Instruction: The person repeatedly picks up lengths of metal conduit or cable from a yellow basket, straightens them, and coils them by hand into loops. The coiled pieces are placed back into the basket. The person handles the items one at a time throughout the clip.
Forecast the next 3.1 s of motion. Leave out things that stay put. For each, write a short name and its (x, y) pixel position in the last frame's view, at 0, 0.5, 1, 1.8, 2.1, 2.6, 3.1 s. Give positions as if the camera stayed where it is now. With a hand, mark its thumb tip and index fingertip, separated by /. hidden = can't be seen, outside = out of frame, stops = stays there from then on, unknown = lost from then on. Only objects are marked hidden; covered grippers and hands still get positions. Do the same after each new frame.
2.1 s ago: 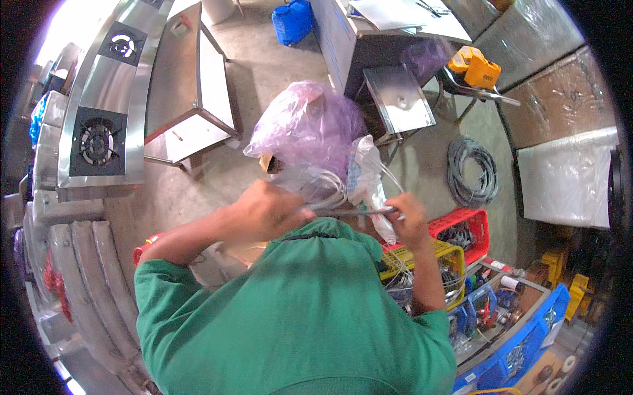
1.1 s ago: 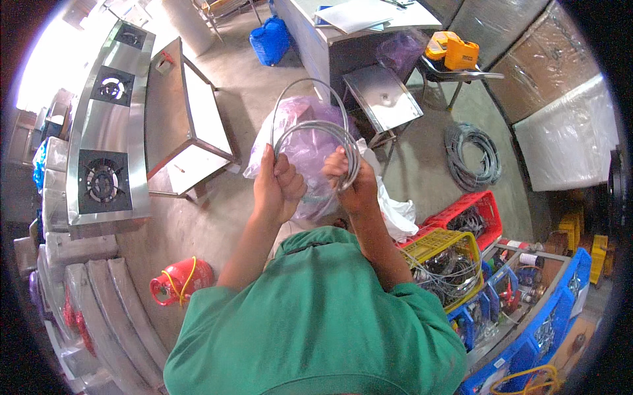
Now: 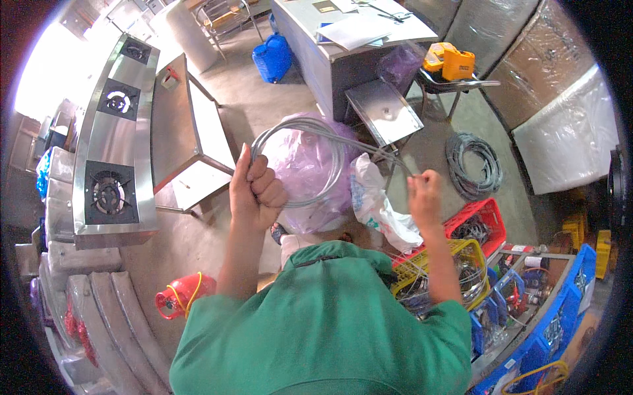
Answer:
grey cable: (302, 160) (324, 155) (342, 166) (333, 173) (295, 155) (357, 204) (346, 229)
left hand: (240, 147)/(247, 180) (272, 150)/(283, 181) (297, 157)/(307, 184) (294, 170)/(307, 192) (262, 147)/(276, 167) (328, 179)/(345, 202) (317, 191)/(331, 215)
right hand: (410, 180)/(416, 178) (360, 167)/(352, 171) (319, 206)/(319, 195) (322, 197)/(313, 188) (323, 232)/(323, 224) (341, 237)/(339, 227) (341, 196)/(331, 203)

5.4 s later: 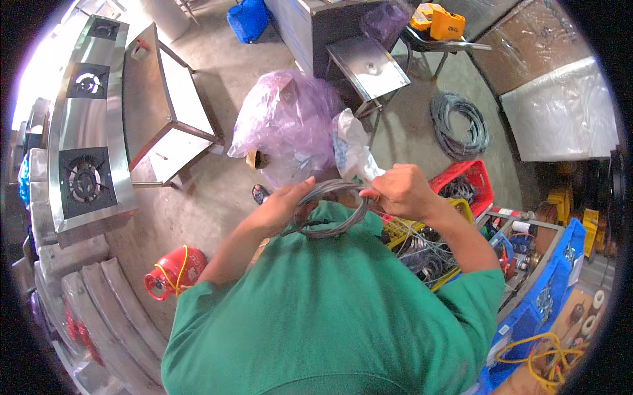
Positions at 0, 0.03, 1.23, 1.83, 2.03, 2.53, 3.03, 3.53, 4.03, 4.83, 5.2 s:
grey cable: (330, 208) (332, 205) (343, 190) (322, 177) (319, 170) (315, 171) (317, 178) (325, 199) (326, 210) stops
left hand: (309, 178)/(314, 204) (309, 179)/(315, 205) (310, 167)/(311, 198) (343, 208)/(341, 190) (337, 206)/(333, 188) (332, 209)/(325, 190) (331, 196)/(328, 189) (327, 194)/(319, 196) (313, 228)/(317, 220) (316, 228)/(315, 224) (320, 222)/(319, 218)
right hand: (363, 196)/(386, 194) (363, 196)/(386, 195) (369, 168)/(372, 171) (354, 164)/(351, 179) (359, 164)/(348, 174) (348, 179)/(336, 185) (337, 187)/(328, 194) (332, 199)/(331, 191) (339, 220)/(339, 212) (338, 226)/(337, 219) (339, 232)/(340, 224)

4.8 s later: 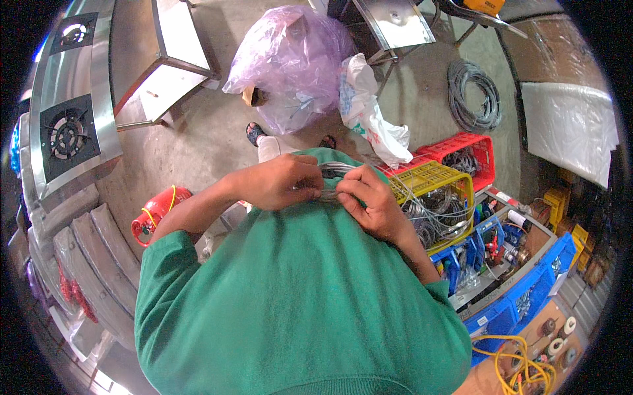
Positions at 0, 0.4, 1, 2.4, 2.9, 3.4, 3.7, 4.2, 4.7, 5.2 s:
grey cable: (329, 182) (334, 181) (335, 187) (371, 145) (493, 175) (493, 175) hidden hidden hidden hidden
grey cable: hidden hidden hidden hidden hidden (442, 215) (444, 217) (444, 213) (439, 238) (446, 247)
left hand: (315, 197)/(315, 190) (321, 190)/(320, 184) (320, 203)/(320, 194) (321, 136)/(325, 112) (310, 151)/(311, 143) (332, 151)/(331, 141) (327, 151)/(326, 141) (321, 155)/(322, 148) (349, 153)/(344, 142) (353, 150)/(352, 140)
right hand: (341, 197)/(341, 189) (341, 204)/(343, 195) (337, 205)/(345, 197) (367, 153)/(370, 138) (464, 172)/(458, 173) (380, 174)/(375, 177) (442, 221)/(437, 227) (445, 214)/(440, 216) (442, 248)/(433, 248) (457, 261)/(450, 259)

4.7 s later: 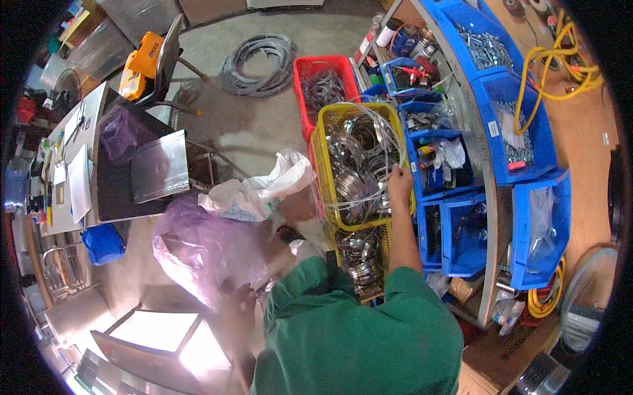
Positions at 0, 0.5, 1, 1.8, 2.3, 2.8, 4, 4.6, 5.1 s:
grey cable: (381, 168) (390, 165) (368, 179) (313, 236) (282, 247) (191, 323) outside (178, 381) (184, 364)
left hand: (250, 293)/(245, 289) (251, 285)/(247, 277) (258, 290)/(256, 287) (270, 313)/(256, 312) (260, 314)/(255, 311) (204, 334)/(210, 328) outside (197, 384)/(212, 378) (189, 375)/(200, 361)
right hand: (393, 165)/(393, 175) (412, 150)/(408, 158) (376, 183)/(379, 181) (311, 239)/(324, 242) (293, 260)/(297, 265) (217, 358)/(219, 350) (200, 386)/(203, 378) (167, 379)/(158, 369) (168, 367)/(157, 342)

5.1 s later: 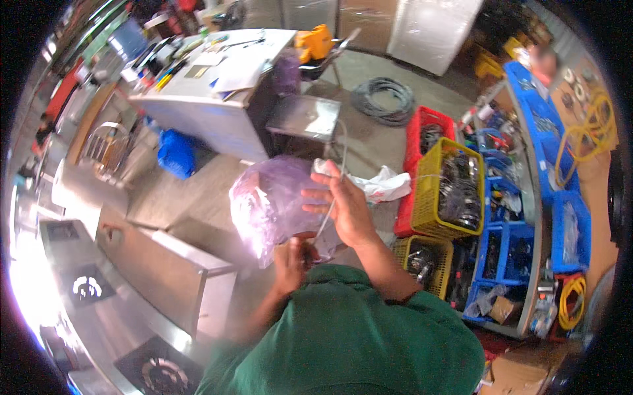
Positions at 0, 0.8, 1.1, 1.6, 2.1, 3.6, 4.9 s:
grey cable: (331, 202) (310, 197) (292, 214) (287, 234) (291, 240) (263, 218) (314, 260)
left hand: (295, 239)/(311, 237) (313, 224)/(329, 240) (309, 240)/(324, 250) (295, 254)/(287, 234) (288, 248)/(287, 234) (222, 244)/(247, 251) (292, 285)/(291, 310)
right hand: (343, 175)/(329, 163) (327, 181)/(310, 171) (290, 194)/(278, 189) (291, 228)/(285, 226) (294, 241)/(293, 241) (306, 259)/(306, 259) (347, 199)/(333, 192)

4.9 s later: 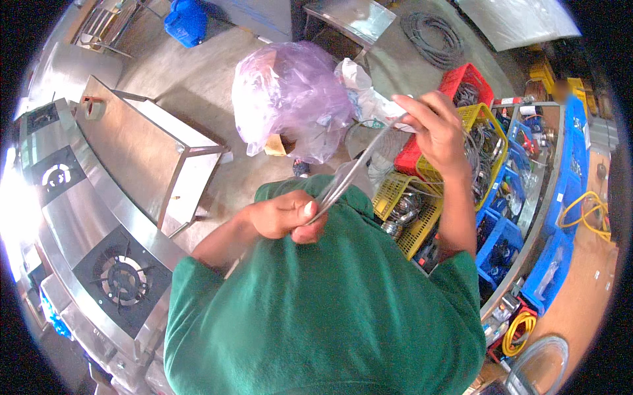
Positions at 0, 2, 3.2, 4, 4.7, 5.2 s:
grey cable: (348, 173) (293, 147) (294, 166) (292, 178) (214, 137) (313, 120)
left hand: (312, 202)/(295, 232) (322, 172)/(324, 160) (313, 199)/(293, 196) (303, 205)/(279, 208) (152, 129)/(161, 161) (252, 114)/(256, 148)
right hand: (409, 113)/(399, 97) (310, 176)/(315, 142) (340, 186)/(324, 157) (365, 191)/(367, 177) (420, 173)/(413, 177) (421, 120)/(416, 129)

